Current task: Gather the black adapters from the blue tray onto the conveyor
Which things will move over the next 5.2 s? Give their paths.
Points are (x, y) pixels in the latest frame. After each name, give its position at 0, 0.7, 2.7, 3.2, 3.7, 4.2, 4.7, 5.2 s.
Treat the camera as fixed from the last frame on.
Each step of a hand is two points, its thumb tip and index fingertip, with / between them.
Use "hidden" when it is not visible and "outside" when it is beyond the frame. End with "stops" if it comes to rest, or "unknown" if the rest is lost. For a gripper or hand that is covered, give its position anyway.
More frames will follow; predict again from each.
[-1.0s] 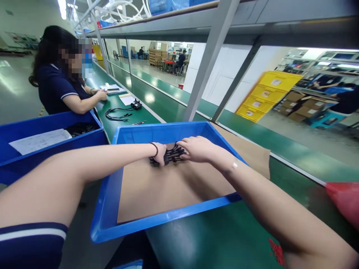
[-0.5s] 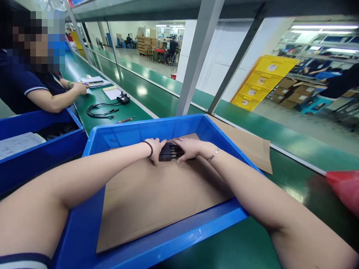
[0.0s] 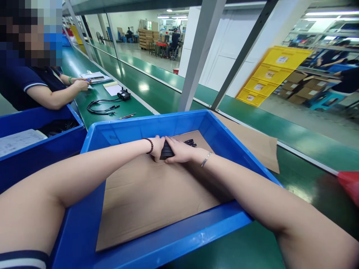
bunch of black cabled adapters: (173, 149) (171, 149) hidden hidden (182, 154) (178, 154) (178, 159) (176, 158)
left hand: (160, 164)/(164, 139) (151, 157)/(157, 144) unknown

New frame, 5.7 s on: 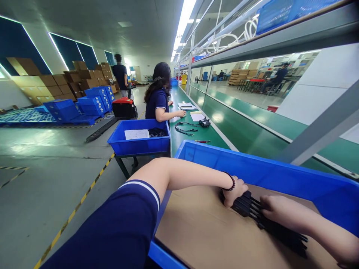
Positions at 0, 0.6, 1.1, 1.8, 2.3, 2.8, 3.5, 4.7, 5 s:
right hand: (268, 210)/(269, 214) (285, 220)/(279, 218) (293, 225)/(286, 218) (305, 230)/(298, 219) (305, 236)/(298, 226) (317, 235)/(302, 226) (280, 220)/(272, 218) (304, 236)/(295, 230) (329, 244)/(316, 238)

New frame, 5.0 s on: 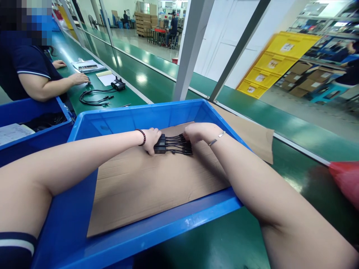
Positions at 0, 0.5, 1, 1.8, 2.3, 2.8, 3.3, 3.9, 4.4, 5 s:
right hand: (197, 142)/(194, 142) (177, 152)/(175, 149) (179, 154)/(176, 150) (190, 152)/(186, 151) (196, 152)/(190, 149) (194, 149)/(195, 143) (188, 145)/(191, 139) (194, 147)/(193, 146) (193, 154)/(193, 150) (185, 154)/(181, 145)

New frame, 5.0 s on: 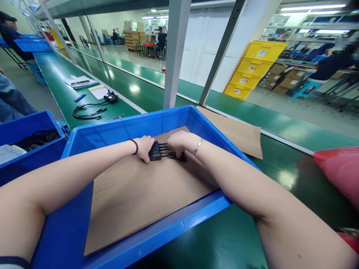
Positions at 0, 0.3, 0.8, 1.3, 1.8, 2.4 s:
right hand: (179, 158)/(175, 149) (172, 157)/(170, 153) (179, 155)/(176, 151) (180, 162)/(176, 157) (168, 159)/(165, 141) (155, 162)/(158, 137)

